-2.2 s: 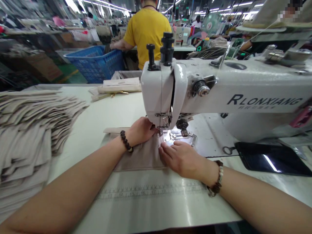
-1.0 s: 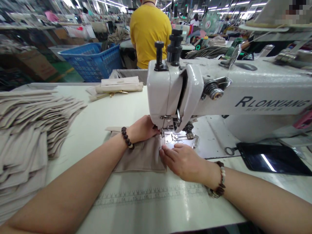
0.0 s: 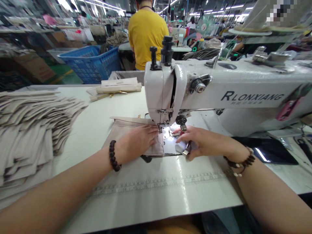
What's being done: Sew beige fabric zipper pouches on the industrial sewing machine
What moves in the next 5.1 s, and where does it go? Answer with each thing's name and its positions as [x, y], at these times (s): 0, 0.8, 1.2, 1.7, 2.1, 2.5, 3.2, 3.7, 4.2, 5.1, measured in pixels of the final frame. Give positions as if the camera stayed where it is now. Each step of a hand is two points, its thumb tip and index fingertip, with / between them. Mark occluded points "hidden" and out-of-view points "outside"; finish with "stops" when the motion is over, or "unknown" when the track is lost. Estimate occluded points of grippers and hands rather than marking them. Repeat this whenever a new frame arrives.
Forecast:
beige zipper pouch: [134, 135] [132, 135] [132, 137] [132, 136] [132, 136] [132, 137] [133, 138] [134, 131] [134, 122] [129, 130]
metal swing-away seam guide: [180, 144] [178, 137] [177, 134] stops
left hand: [155, 139]/[158, 136] [160, 153]/[159, 146] [160, 155]/[161, 153] [160, 155]/[159, 155] [159, 153]/[160, 152] [159, 157]/[160, 155] [160, 158]/[162, 156] [158, 150]/[162, 147] [156, 137]/[160, 136] [142, 135]/[146, 127]
right hand: [186, 158]/[175, 145] [166, 149]/[170, 145] [168, 155]/[170, 156] [165, 158]/[170, 159] [166, 161]/[167, 158] [166, 164]/[167, 159] [167, 165]/[168, 159] [165, 156]/[165, 149] [164, 150]/[166, 146] [165, 151]/[166, 149]

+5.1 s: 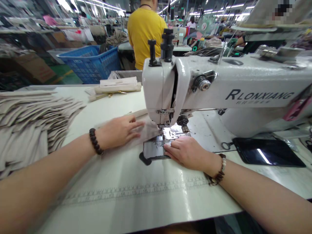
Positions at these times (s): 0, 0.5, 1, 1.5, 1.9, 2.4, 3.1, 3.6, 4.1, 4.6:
beige zipper pouch: [128, 130] [143, 173] [144, 177] [145, 178] [146, 179] [145, 179] [143, 182] [142, 165] [143, 145] [143, 129]
left hand: [142, 136]/[146, 127] [154, 212]/[161, 195] [158, 231]/[167, 217] [158, 232]/[168, 216] [162, 231]/[168, 216] outside/[170, 221] outside/[167, 223] [162, 209]/[167, 201] [158, 173]/[164, 169] [157, 148]/[161, 146]
right hand: [165, 153]/[167, 150] [177, 182]/[181, 178] outside/[172, 220] outside/[176, 227] outside/[179, 227] [181, 231]/[174, 217] outside/[175, 229] [174, 207]/[172, 211] [174, 178]/[169, 176] [167, 153]/[163, 146]

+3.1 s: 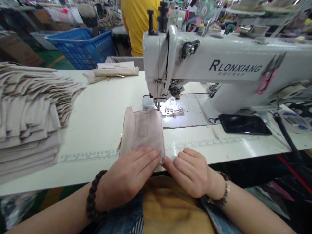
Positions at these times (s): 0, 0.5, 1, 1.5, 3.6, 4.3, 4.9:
beige zipper pouch: [142, 136] [141, 130] [142, 117] [141, 105] hidden hidden hidden
left hand: [153, 167]/[161, 160] [157, 154]/[161, 154] [154, 132]/[159, 134] [153, 118]/[157, 119] unknown
right hand: [169, 167]/[166, 165] [167, 157]/[165, 161] [168, 141]/[163, 141] [162, 125]/[159, 121] [263, 134]/[261, 131] [230, 133]/[239, 134] [235, 132]/[244, 132]

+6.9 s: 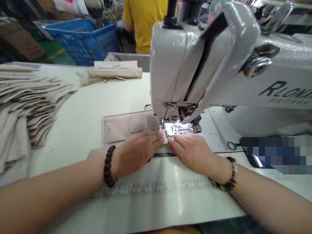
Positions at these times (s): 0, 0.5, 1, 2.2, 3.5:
beige zipper pouch: [133, 132] [134, 125] [133, 123] [133, 120] [95, 39]
left hand: [156, 145]/[165, 140] [156, 135]/[164, 133] [155, 130]/[162, 128] [155, 135]/[162, 132] [125, 75]/[127, 45]
right hand: [172, 146]/[171, 146] [173, 139]/[173, 137] [172, 141]/[174, 138] [169, 144]/[167, 133] [175, 145]/[170, 144]

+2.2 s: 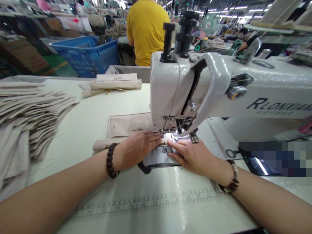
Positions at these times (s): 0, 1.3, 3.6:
beige zipper pouch: [134, 130] [66, 39] hidden
left hand: [155, 145]/[162, 141] [127, 90]/[129, 65] unknown
right hand: [169, 153]/[167, 142] [176, 155]/[170, 154] unknown

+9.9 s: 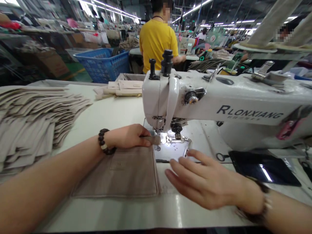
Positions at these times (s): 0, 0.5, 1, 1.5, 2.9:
beige zipper pouch: [119, 169] [120, 171] [119, 174] [132, 145] [135, 151]
right hand: [175, 182]/[166, 175] [159, 175]/[151, 169] [157, 186]/[155, 178] [157, 150]/[155, 152] [158, 158]/[157, 158]

